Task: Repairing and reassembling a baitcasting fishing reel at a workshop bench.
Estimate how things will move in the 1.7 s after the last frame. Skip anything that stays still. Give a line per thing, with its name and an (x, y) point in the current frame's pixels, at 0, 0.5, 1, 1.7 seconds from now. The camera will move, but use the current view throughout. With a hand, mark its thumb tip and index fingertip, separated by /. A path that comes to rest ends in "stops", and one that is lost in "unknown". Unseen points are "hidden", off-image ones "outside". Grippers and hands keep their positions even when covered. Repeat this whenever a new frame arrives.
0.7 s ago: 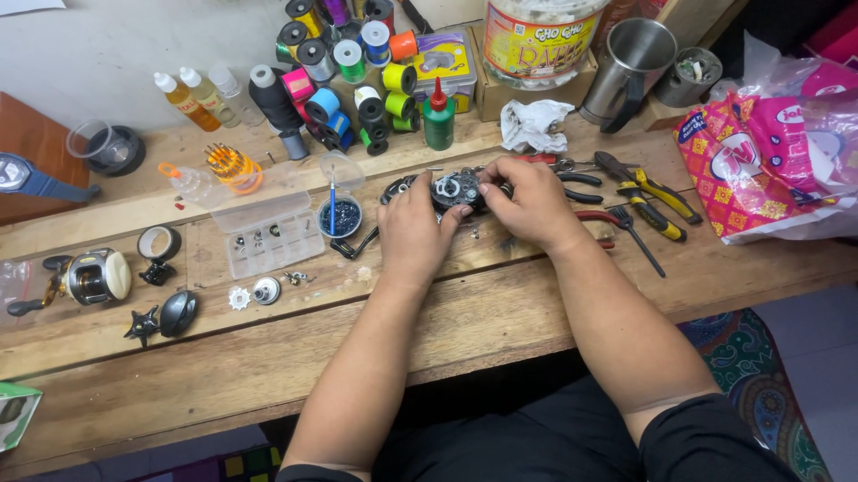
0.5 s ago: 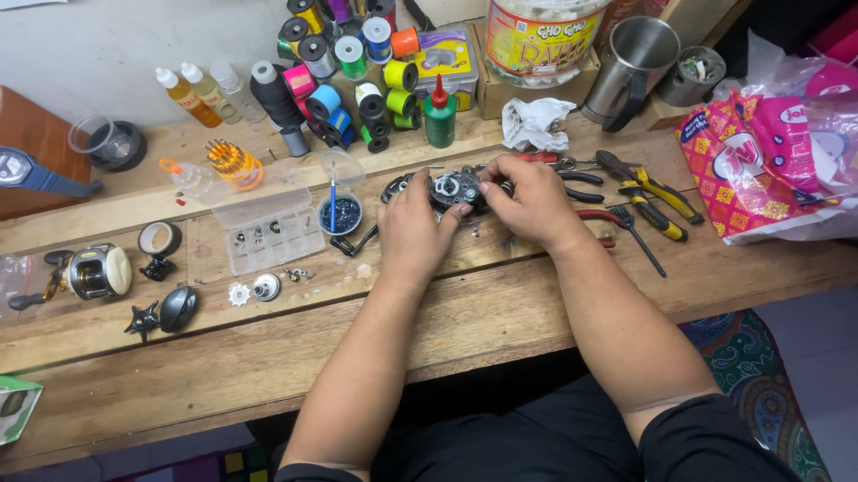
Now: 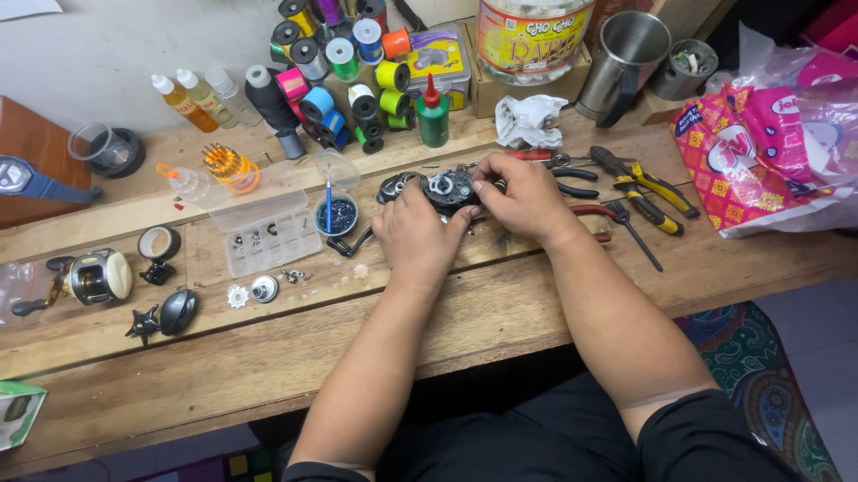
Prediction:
dark gray baitcasting reel body: (450, 189) (448, 189) (447, 181) (433, 187)
left hand: (472, 217)/(417, 183) (469, 214)/(420, 181) (465, 211)/(421, 164) (462, 201)/(416, 159)
right hand: (476, 186)/(476, 179) (475, 186)/(474, 181) (479, 180)/(475, 177) (471, 198)/(466, 194)

